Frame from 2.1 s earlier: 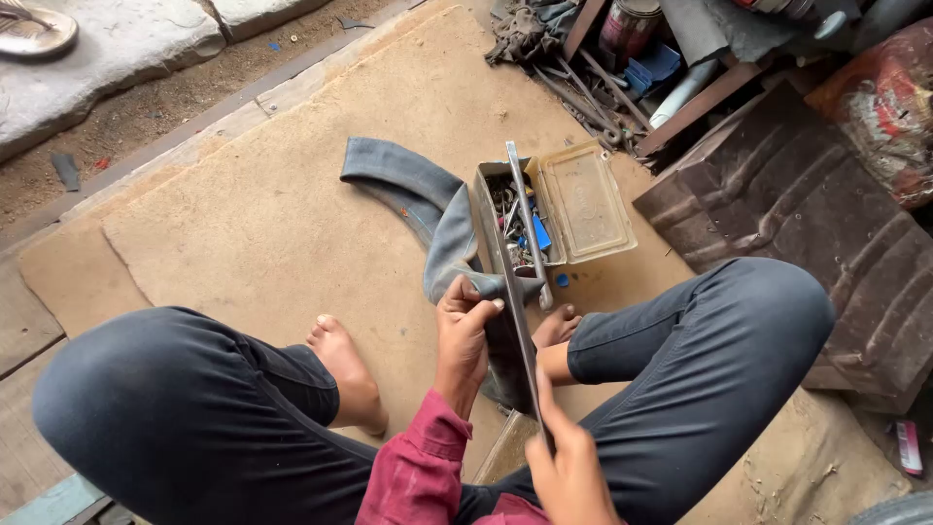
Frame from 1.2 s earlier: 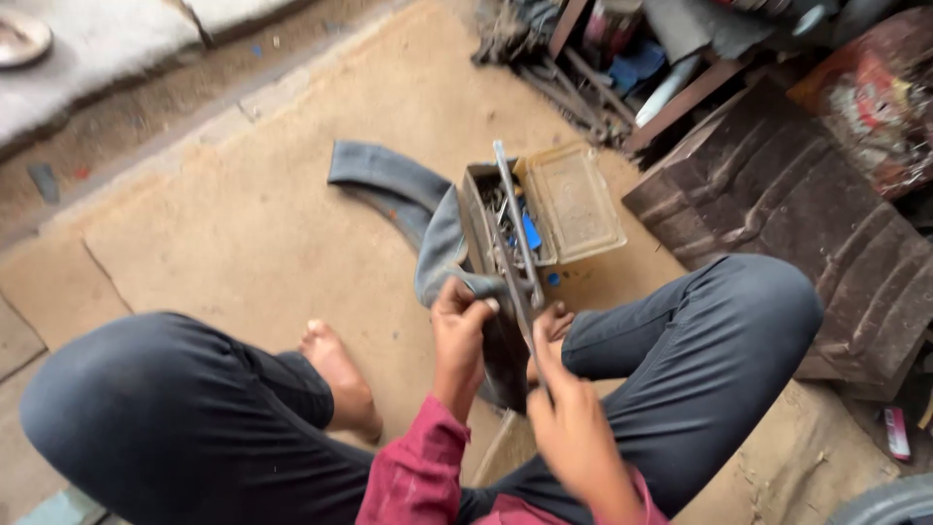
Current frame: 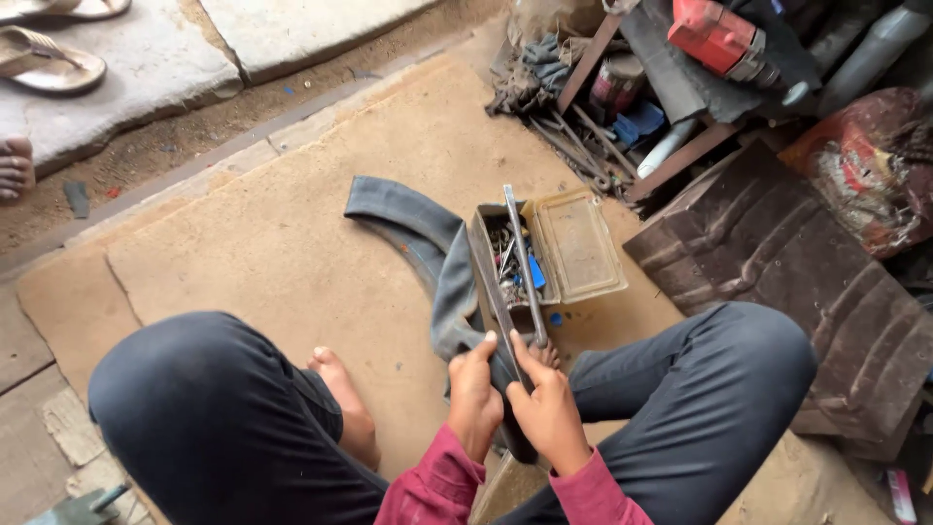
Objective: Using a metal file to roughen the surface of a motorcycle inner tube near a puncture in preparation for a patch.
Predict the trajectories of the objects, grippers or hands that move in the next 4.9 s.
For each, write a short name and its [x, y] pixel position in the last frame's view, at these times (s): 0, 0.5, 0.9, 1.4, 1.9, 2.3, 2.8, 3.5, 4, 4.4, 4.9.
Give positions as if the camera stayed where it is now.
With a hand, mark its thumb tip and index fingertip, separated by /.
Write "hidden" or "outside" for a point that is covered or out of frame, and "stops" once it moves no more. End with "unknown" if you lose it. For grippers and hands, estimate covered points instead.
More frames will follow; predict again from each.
long flat metal file: [496, 302] [551, 303] [599, 300] [569, 311] [517, 355] [499, 308] [503, 349] [496, 305] [492, 340] [483, 319] [491, 328]
grey rubber inner tube: [453, 277] [440, 283] [412, 248] [425, 278] [430, 278] [440, 278] [440, 278] [429, 280] [426, 277] [433, 274] [439, 272]
left hand: [490, 335]/[495, 341] [493, 333]/[490, 334] [459, 317]/[463, 312] [485, 322]/[489, 299] [468, 310]/[470, 301] [482, 314]/[492, 312] [470, 319]/[479, 317] [468, 316]/[480, 318] [473, 320]/[477, 313] [477, 325]/[479, 316] [483, 326]/[485, 317]
right hand: [518, 385]/[517, 332] [558, 400]/[568, 340] [595, 400]/[610, 340] [579, 410]/[588, 347] [555, 480]/[546, 413] [510, 425]/[511, 350] [532, 473]/[541, 424] [522, 383]/[506, 392] [517, 417]/[529, 375] [505, 397]/[510, 355] [499, 429]/[511, 378]

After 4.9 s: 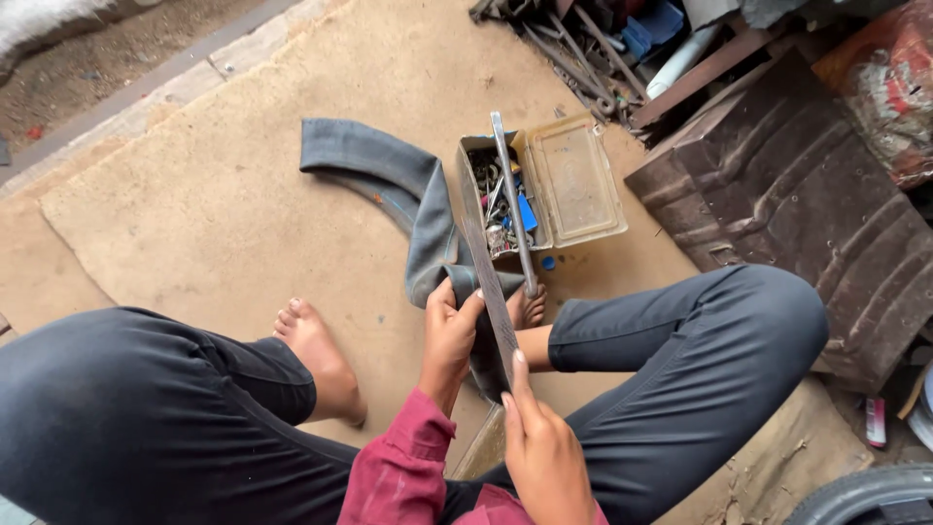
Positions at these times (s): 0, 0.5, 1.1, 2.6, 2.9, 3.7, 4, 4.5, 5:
long flat metal file: [491, 292] [490, 313] [497, 310] [493, 238] [515, 295] [504, 253] [559, 296] [497, 308] [504, 322]
left hand: [483, 288]/[485, 277] [471, 281]/[471, 267] [481, 287]/[483, 278] [501, 296]/[503, 288] [502, 297]/[504, 290] [523, 315]/[523, 309] [477, 296]/[475, 283] [484, 305]/[485, 286] [488, 310]/[491, 295]
right hand: [503, 398]/[515, 343] [528, 419]/[532, 370] [537, 410]/[535, 363] [529, 307]/[507, 282] [548, 393]/[545, 350] [537, 311]/[523, 286] [587, 374]/[578, 328] [524, 405]/[520, 342] [534, 443]/[528, 366]

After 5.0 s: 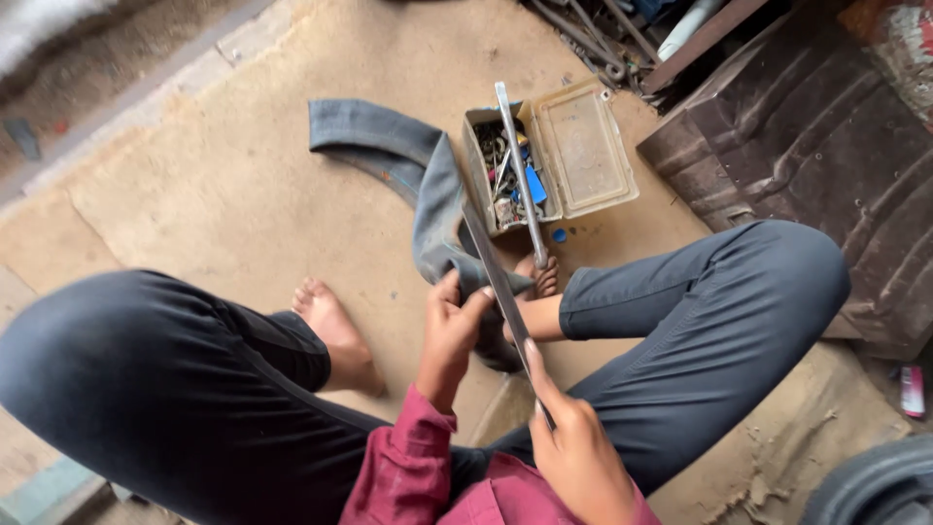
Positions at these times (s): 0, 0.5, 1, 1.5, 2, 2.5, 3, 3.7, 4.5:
long flat metal file: [506, 299] [511, 327] [496, 304] [528, 255] [511, 328] [501, 326] [488, 328] [489, 285] [494, 245]
left hand: [490, 288]/[492, 273] [485, 286]/[487, 273] [479, 294]/[481, 276] [501, 284]/[504, 281] [443, 261]/[460, 256] [456, 260]/[464, 258] [444, 256]/[464, 257] [463, 269]/[471, 261] [478, 260]/[488, 252]
right hand: [538, 417]/[531, 342] [550, 429]/[542, 362] [539, 397]/[527, 333] [544, 315]/[541, 273] [535, 429]/[537, 370] [532, 416]/[542, 367] [509, 405]/[521, 354] [506, 351]/[512, 310] [503, 307]/[515, 266]

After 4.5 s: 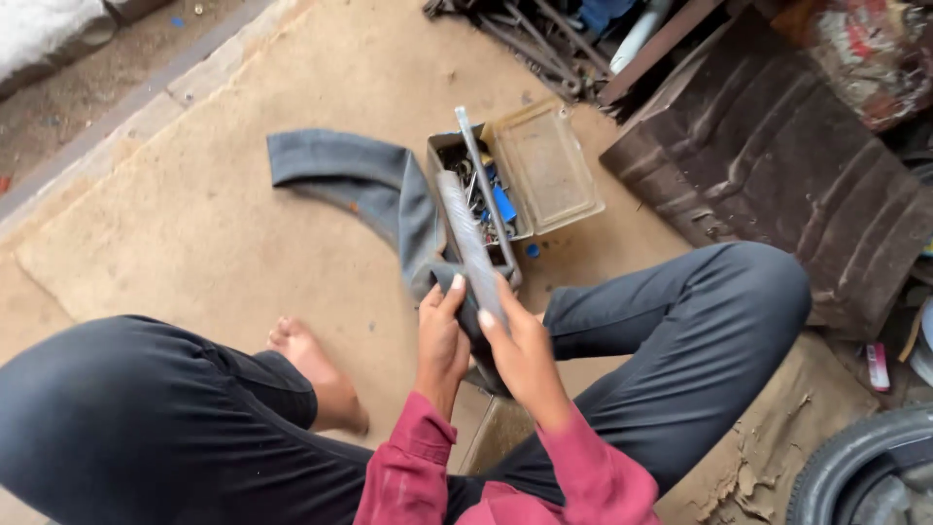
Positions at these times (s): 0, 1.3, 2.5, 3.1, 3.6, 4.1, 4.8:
long flat metal file: [472, 255] [472, 266] [477, 256] [489, 246] [498, 306] [494, 317] [488, 309]
grey rubber inner tube: [420, 223] [421, 214] [402, 226] [408, 221] [401, 219] [408, 220] [399, 213]
left hand: [457, 270]/[467, 261] [443, 267]/[456, 265] [449, 268]/[465, 270] [470, 271]/[487, 280] [454, 260]/[470, 258] [450, 259]/[464, 251] [436, 259]/[460, 252]
right hand: [486, 317]/[495, 274] [485, 348]/[497, 303] [494, 326]/[497, 282] [499, 318]/[510, 284] [512, 386]/[528, 339] [500, 384]/[518, 337] [503, 398]/[523, 354]

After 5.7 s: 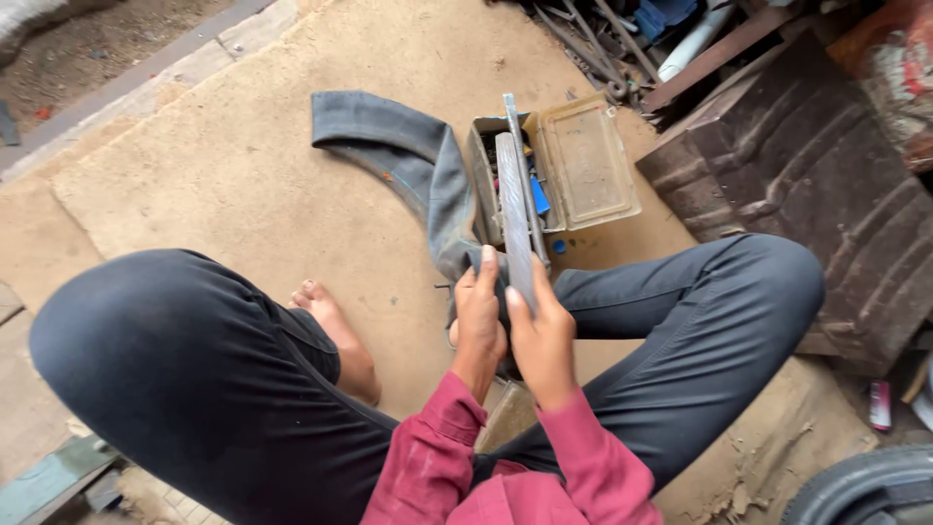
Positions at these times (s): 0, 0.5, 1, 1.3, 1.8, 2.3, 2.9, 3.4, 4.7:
long flat metal file: [516, 226] [511, 224] [516, 249] [517, 293] [518, 275] [526, 246] [519, 284] [532, 243] [535, 297]
right hand: [512, 294]/[529, 255] [518, 292]/[528, 256] [519, 300]/[524, 268] [526, 362]/[535, 316] [522, 335]/[530, 295] [526, 307]/[539, 268] [525, 354]/[537, 314] [533, 304]/[536, 273] [542, 370]/[560, 325]

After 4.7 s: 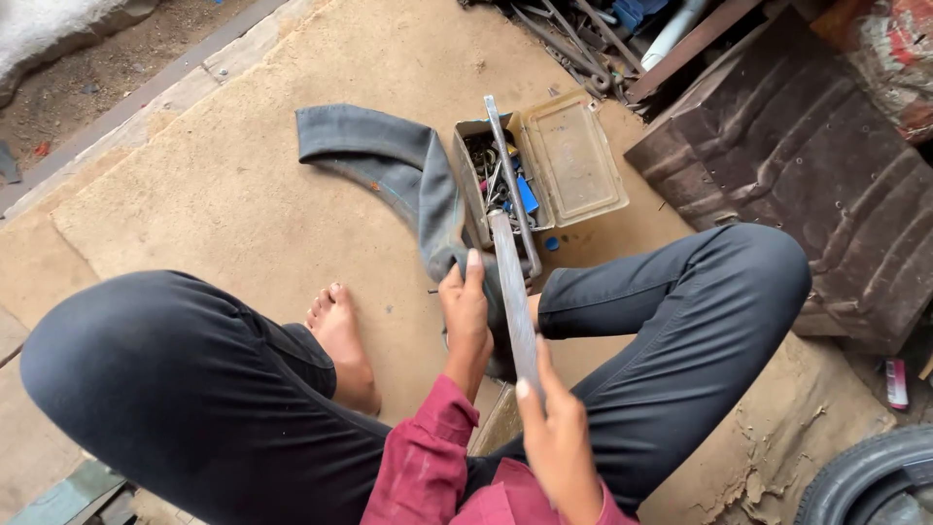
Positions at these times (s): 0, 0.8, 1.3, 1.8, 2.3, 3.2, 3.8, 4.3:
long flat metal file: [516, 303] [513, 270] [503, 312] [551, 272] [628, 302] [591, 295] [464, 255] [458, 256]
grey rubber inner tube: [440, 210] [436, 212] [436, 212] [441, 218] [439, 223] [428, 212] [407, 229] [399, 230]
left hand: [476, 256]/[493, 262] [483, 266]/[494, 257] [462, 251]/[486, 253] [487, 262]/[495, 276] [490, 268]/[516, 293] [417, 266]/[442, 266] [358, 270]/[390, 261] [363, 269]/[398, 261]
right hand: [526, 376]/[542, 330] [520, 342]/[530, 300] [511, 390]/[533, 342] [552, 345]/[556, 295] [609, 405]/[623, 360] [589, 403]/[602, 357] [482, 288]/[496, 269] [468, 290]/[472, 290]

